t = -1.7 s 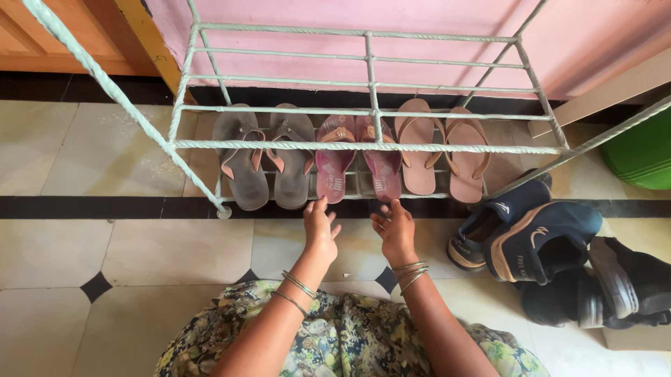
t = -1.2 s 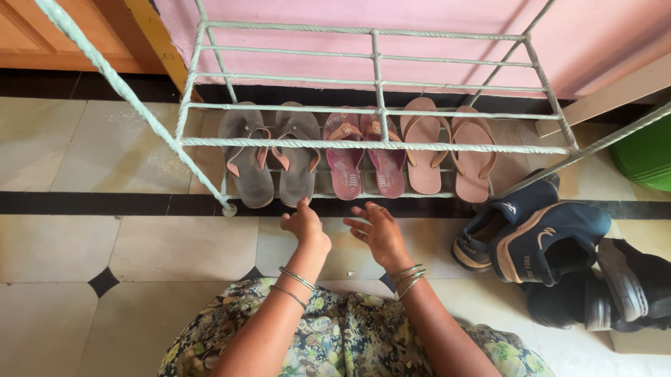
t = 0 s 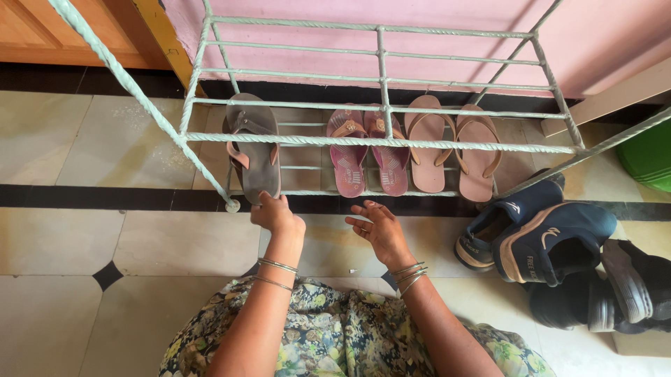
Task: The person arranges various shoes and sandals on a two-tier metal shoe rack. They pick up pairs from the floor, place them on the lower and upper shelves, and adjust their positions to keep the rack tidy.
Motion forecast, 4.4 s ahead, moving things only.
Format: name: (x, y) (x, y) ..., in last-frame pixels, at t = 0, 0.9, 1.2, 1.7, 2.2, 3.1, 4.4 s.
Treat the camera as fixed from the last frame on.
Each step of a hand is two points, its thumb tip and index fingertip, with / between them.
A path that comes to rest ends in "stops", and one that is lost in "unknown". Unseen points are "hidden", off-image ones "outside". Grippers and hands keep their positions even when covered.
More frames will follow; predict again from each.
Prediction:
maroon flip-flop: (348, 152) (346, 152) (341, 153) (336, 136) (311, 146) (402, 169) (435, 156)
maroon flip-flop: (388, 152) (384, 152) (375, 166) (347, 181) (368, 167) (477, 164) (478, 164)
left hand: (262, 192)/(265, 191) (343, 191)/(344, 191) (338, 192)/(341, 190) (335, 193)/(331, 187) (318, 190)/(316, 186) (377, 207)/(378, 198) (270, 192)/(273, 205)
right hand: (372, 206)/(366, 205) (388, 193)/(386, 190) (379, 207)/(378, 210) (361, 219)/(358, 219) (388, 207)/(384, 214) (469, 200)/(463, 203) (427, 190)/(419, 192)

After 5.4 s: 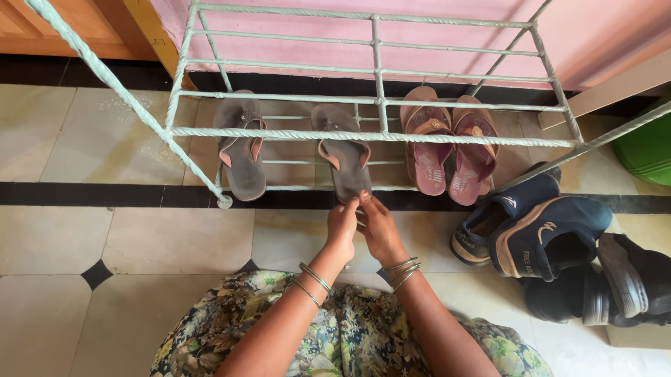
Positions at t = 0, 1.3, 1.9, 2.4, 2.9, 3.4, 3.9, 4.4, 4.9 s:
grey flip-flop: (344, 154) (378, 145) stops
grey flip-flop: (242, 148) (318, 146) (335, 144) stops
black slip-on sneaker: (635, 274) (635, 274) (635, 274) (635, 274) (635, 274) (635, 274) (622, 262) (635, 276) (323, 151)
left hand: (355, 198)/(362, 202) (323, 189)/(320, 194) (345, 190)/(348, 192) (350, 265)/(340, 256) (327, 313)/(322, 308) (332, 312)/(327, 304) (351, 268)/(349, 256) (378, 269)/(373, 243) (307, 260)/(321, 223)
right hand: (366, 195)/(354, 196) (386, 189)/(387, 194) (384, 189)/(382, 192) (390, 200)/(382, 202) (454, 248)/(448, 244) (608, 297)/(624, 304) (642, 272)/outside outside (290, 305)/(283, 310)

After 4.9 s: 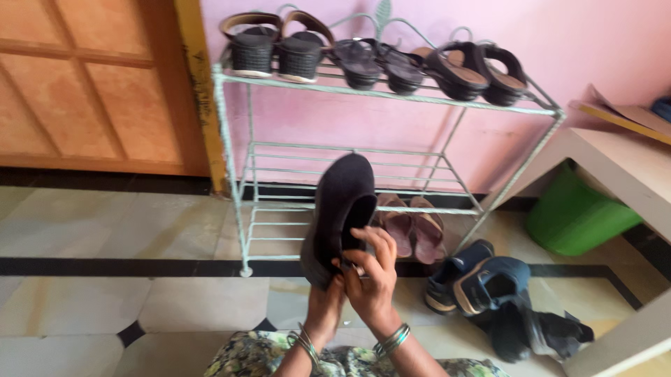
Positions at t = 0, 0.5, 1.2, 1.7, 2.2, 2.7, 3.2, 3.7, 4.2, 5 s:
black slip-on sneaker: (340, 218) (276, 194) (259, 176) (262, 173) stops
black slip-on sneaker: (556, 335) (556, 335) (556, 335) (556, 335) (556, 335) (556, 335) (554, 341) (503, 281) (390, 202) (320, 177)
left hand: (339, 273)/(343, 258) (261, 231)/(275, 210) (250, 213)/(247, 200) (256, 213)/(255, 215) (316, 229)/(305, 222) (358, 265)/(356, 256) (350, 263)/(348, 260) (425, 291)/(420, 261) (372, 247)/(360, 219) (319, 222)/(307, 203)
right hand: (347, 263)/(349, 254) (272, 202)/(275, 194) (250, 183)/(249, 181) (246, 180)/(246, 178) (327, 211)/(331, 210) (507, 295)/(512, 293) (574, 328)/(584, 333) (524, 259)/(527, 255) (391, 223)/(392, 216) (337, 207)/(336, 200)

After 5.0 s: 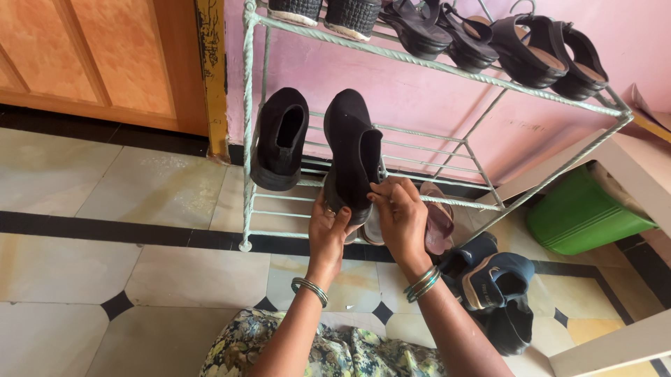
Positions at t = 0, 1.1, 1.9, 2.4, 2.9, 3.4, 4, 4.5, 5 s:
black slip-on sneaker: (351, 155) (330, 154) (330, 145) stops
blue sneaker with tan sole: (497, 281) (497, 281) (497, 281) (497, 281) (497, 281) (497, 281) (497, 281) (499, 282) (467, 197)
left hand: (350, 208)/(333, 182) (340, 202)/(315, 187) (337, 195)/(293, 190) (334, 194)/(266, 183) (331, 192)/(264, 179) (332, 190)/(266, 179) (372, 228)/(345, 195) (380, 232)/(362, 197) (362, 230)/(354, 196)
right hand: (374, 194)/(375, 187) (360, 221)/(369, 186) (360, 220)/(370, 186) (341, 224)/(347, 182) (342, 224)/(349, 181) (341, 227)/(349, 183) (432, 246)/(448, 226) (483, 284)/(495, 284) (448, 242)/(455, 237)

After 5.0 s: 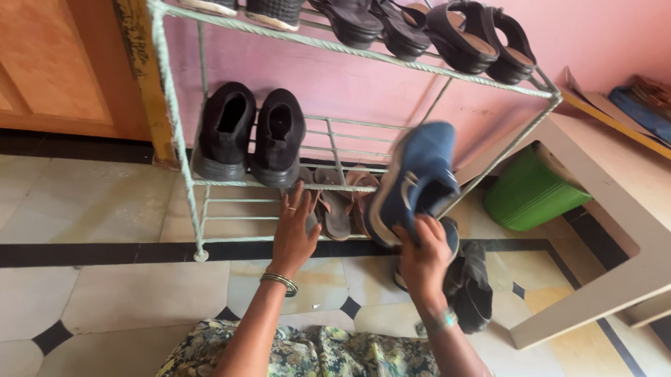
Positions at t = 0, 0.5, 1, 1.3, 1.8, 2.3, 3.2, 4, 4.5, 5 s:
blue sneaker with tan sole: (415, 183) (327, 145) stops
blue sneaker with tan sole: (446, 241) (446, 241) (446, 241) (446, 241) (446, 241) (446, 241) (446, 241) (435, 262) (407, 154) (373, 151)
left hand: (320, 225)/(308, 191) (313, 225)/(310, 194) (315, 228)/(313, 206) (318, 230)/(316, 208) (316, 231)/(315, 212) (316, 232)/(316, 214) (326, 236)/(329, 213) (318, 229)/(320, 210) (312, 232)/(318, 195) (337, 233)/(340, 208)
right hand: (400, 229)/(406, 224) (330, 166)/(330, 159) (325, 190)/(361, 155) (327, 203)/(349, 181) (337, 188)/(349, 191) (336, 187)/(349, 190) (385, 243)/(403, 221) (433, 267)/(441, 257) (427, 178)/(435, 169) (385, 175)/(386, 162)

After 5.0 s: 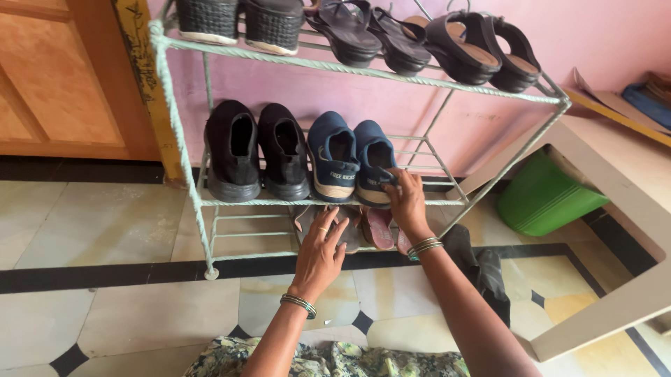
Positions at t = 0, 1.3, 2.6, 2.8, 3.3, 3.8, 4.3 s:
black leather loafer: (459, 253) (472, 263) (571, 241) (545, 211) (501, 196) (496, 185) (482, 170)
left hand: (343, 245)/(345, 220) (420, 300)/(432, 275) (488, 281)/(497, 272) (471, 279)/(475, 269) (453, 249)/(456, 230) (473, 226)/(465, 200) (449, 206)/(443, 182)
right hand: (388, 186)/(389, 173) (460, 289)/(469, 282) (493, 278)/(499, 284) (471, 280)/(478, 277) (455, 254)/(477, 230) (482, 257)/(479, 223) (486, 258)/(502, 254)

